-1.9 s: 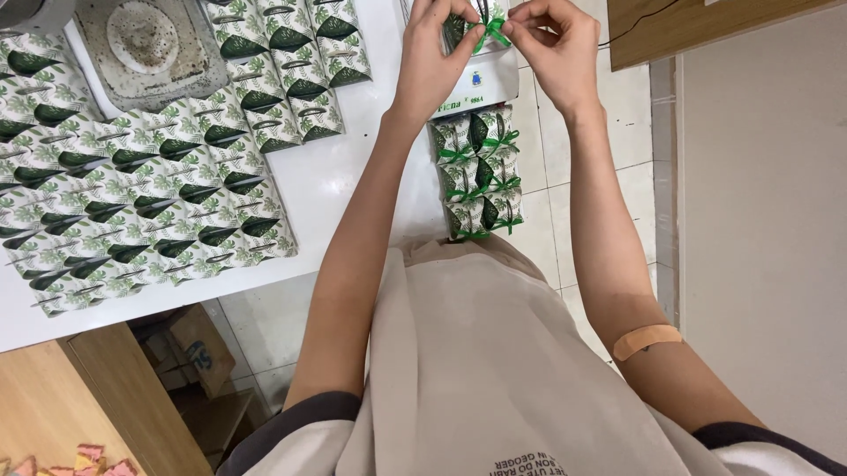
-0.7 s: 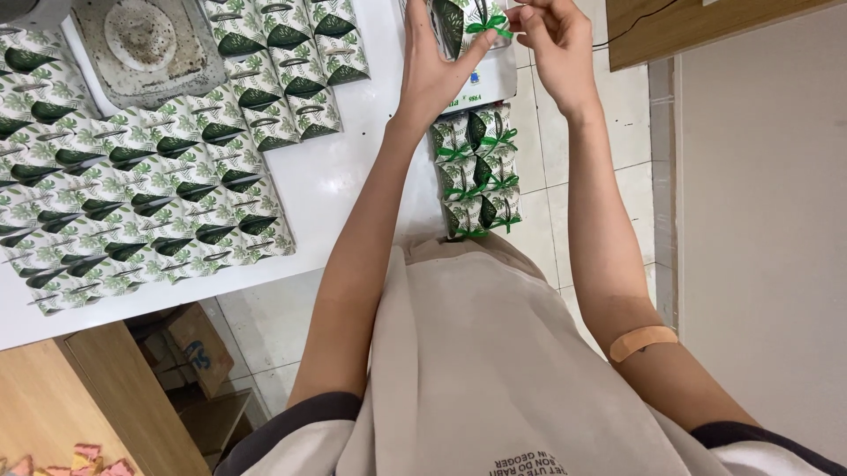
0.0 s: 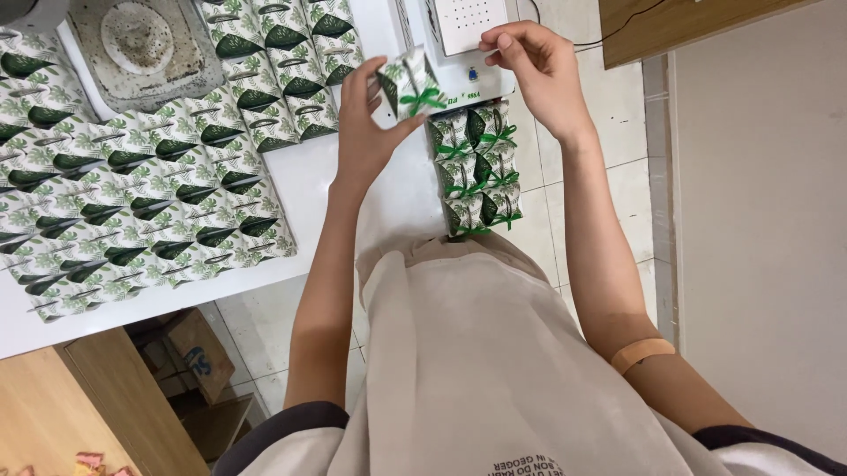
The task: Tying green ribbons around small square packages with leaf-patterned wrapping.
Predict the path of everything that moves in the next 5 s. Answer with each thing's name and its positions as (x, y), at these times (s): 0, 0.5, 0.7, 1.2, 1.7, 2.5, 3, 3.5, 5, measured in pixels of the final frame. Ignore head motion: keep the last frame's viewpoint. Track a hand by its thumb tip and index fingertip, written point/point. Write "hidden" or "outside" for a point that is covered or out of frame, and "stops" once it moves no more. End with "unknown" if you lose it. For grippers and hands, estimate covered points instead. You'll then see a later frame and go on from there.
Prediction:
leaf-patterned package with green bow: (410, 85) (405, 140) (407, 144) stops
left hand: (425, 120)/(387, 59) (410, 165)/(388, 117) (411, 167)/(392, 120) (414, 169)/(396, 120) (408, 184)/(381, 120) (400, 219)/(399, 216) (385, 302)/(389, 288) (346, 305)/(350, 297) (48, 338)/(41, 275)
right hand: (503, 38)/(486, 40) (512, 67)/(497, 69) (520, 76)/(506, 76) (532, 78)/(519, 78) (526, 100)/(511, 94) (449, 178)/(432, 168) (416, 246)/(400, 237) (391, 253)/(378, 242) (180, 261)/(173, 265)

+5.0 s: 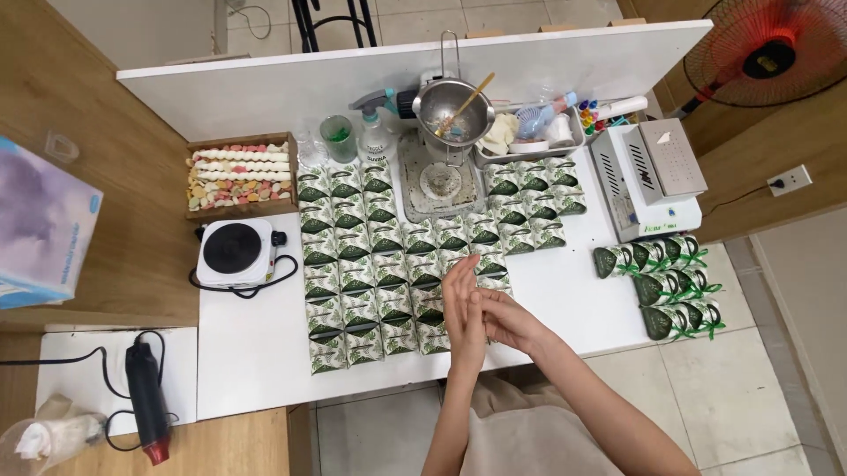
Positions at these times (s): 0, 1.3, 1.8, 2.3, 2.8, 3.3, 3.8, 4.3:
left hand: (473, 290)/(463, 258) (527, 234)/(528, 207) (519, 223)/(508, 200) (425, 183)/(426, 176) (375, 151)/(368, 139) (375, 153)/(375, 151) (373, 148)/(373, 149) (372, 147)/(373, 147)
right hand: (474, 295)/(463, 300) (538, 256)/(527, 251) (499, 249)/(486, 246) (457, 237)/(444, 231) (493, 231)/(479, 232) (495, 230)/(481, 234) (500, 247)/(488, 250) (495, 250)/(484, 253)

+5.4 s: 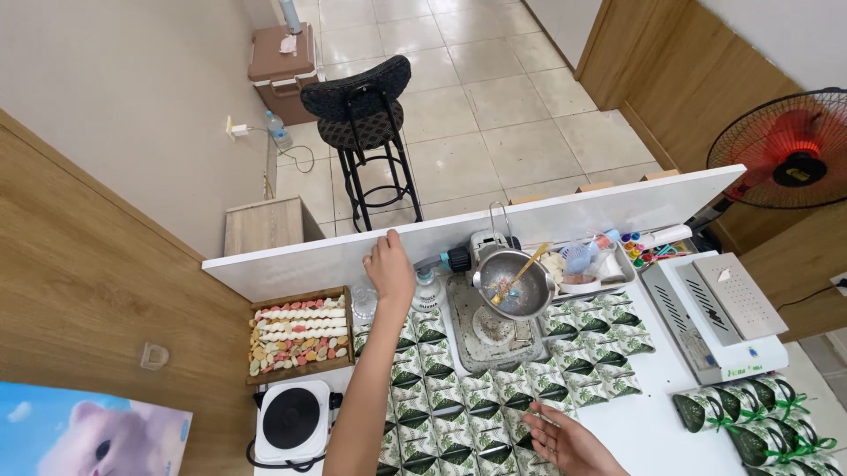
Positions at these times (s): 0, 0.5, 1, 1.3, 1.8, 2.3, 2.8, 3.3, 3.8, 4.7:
green ribbon: hidden (424, 255) (588, 378) (604, 424) (679, 473) outside outside (761, 461) (727, 437) (667, 450)
leaf-patterned package: (619, 381) (619, 381) (619, 381) (619, 381) (619, 381) (619, 381) (617, 382) (620, 381) (647, 419) (646, 437)
left hand: (396, 249)/(394, 238) (419, 231)/(416, 219) (593, 380)/(595, 360) (601, 409)/(603, 388) (676, 464)/(668, 440) (719, 462)/(682, 442) (617, 394)/(616, 374) (615, 382)/(614, 377) (642, 423)/(649, 426) (650, 444)/(645, 431)
right hand: (549, 407)/(532, 409) (515, 411)/(504, 413) (594, 383)/(567, 360) (615, 419)/(599, 423) (668, 466)/(664, 474) (765, 475)/outside outside (759, 452)/(752, 460) (699, 420)/(694, 424) (646, 433)/(643, 435)

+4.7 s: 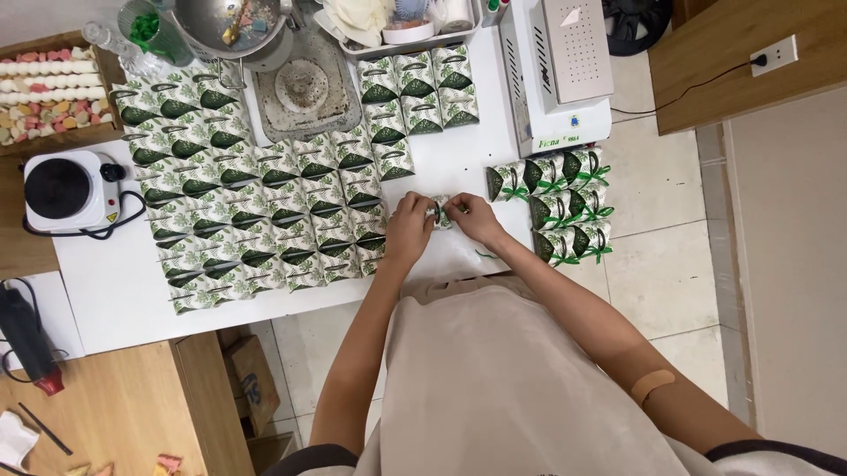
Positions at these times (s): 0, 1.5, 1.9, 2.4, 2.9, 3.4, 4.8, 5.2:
green ribbon: (463, 222) (452, 207) (458, 209) (459, 207) (449, 204) (444, 206) (449, 224) (444, 228)
left hand: (433, 218)/(431, 207) (414, 221)/(412, 214) (463, 222)/(462, 209) (462, 216)/(459, 207) (447, 211)/(447, 209) (442, 204)/(444, 204) (378, 242)/(379, 243) (415, 238)/(406, 227)
right hand: (447, 208)/(448, 209) (483, 214)/(478, 191) (476, 213)/(486, 186) (471, 204)/(477, 179) (458, 197)/(455, 196) (463, 214)/(456, 212) (475, 218)/(462, 218) (477, 206)/(474, 210)

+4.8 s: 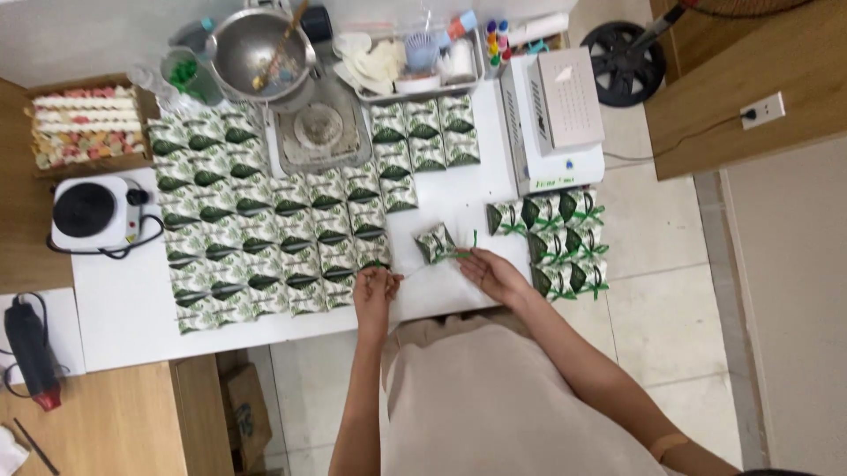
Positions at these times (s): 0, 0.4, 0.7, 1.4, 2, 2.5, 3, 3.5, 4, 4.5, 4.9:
leaf-patterned package: (434, 243) (446, 245) (444, 248) (441, 253) (437, 231) (440, 233) (442, 235) (443, 232) stops
left hand: (382, 270)/(383, 271) (417, 266)/(409, 256) (434, 273)/(426, 266) (432, 266)/(426, 265) (440, 252)/(435, 255) (436, 252)/(431, 255) (433, 255)/(427, 258) (426, 254)/(423, 256) (432, 243)/(438, 252) (428, 245)/(440, 254) (436, 255)/(445, 259)
right hand: (476, 249)/(463, 250) (478, 238)/(474, 242) (463, 253)/(463, 250) (447, 267)/(457, 263) (454, 242)/(459, 236) (455, 246)/(457, 235) (457, 248)/(462, 238) (463, 240)/(468, 240) (472, 235)/(466, 249) (461, 256)/(467, 252) (461, 258)/(480, 246)

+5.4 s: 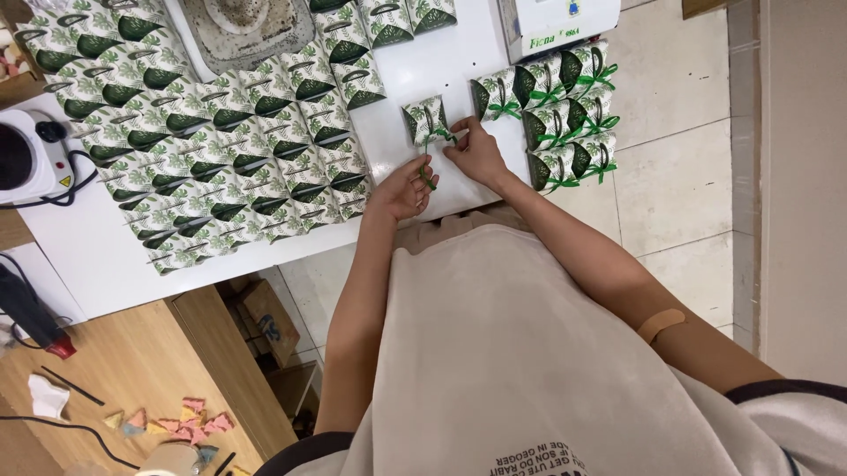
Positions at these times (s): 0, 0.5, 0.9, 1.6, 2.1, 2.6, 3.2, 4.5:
leaf-patterned package: (425, 120) (422, 112) (419, 102) (413, 118) (418, 117) (423, 119) (429, 122) (437, 132)
left hand: (424, 154)/(430, 162) (427, 141)/(421, 142) (429, 135)/(423, 133) (429, 138)/(428, 141) (435, 139)/(437, 132) (439, 139)/(438, 132) (448, 148)/(451, 136) (450, 151)/(450, 143)
right hand: (445, 150)/(457, 131) (444, 135)/(453, 130) (441, 139)/(448, 133) (446, 134)/(440, 148) (448, 142)/(449, 139) (451, 146)/(450, 127) (461, 143)/(460, 133) (451, 156)/(449, 145)

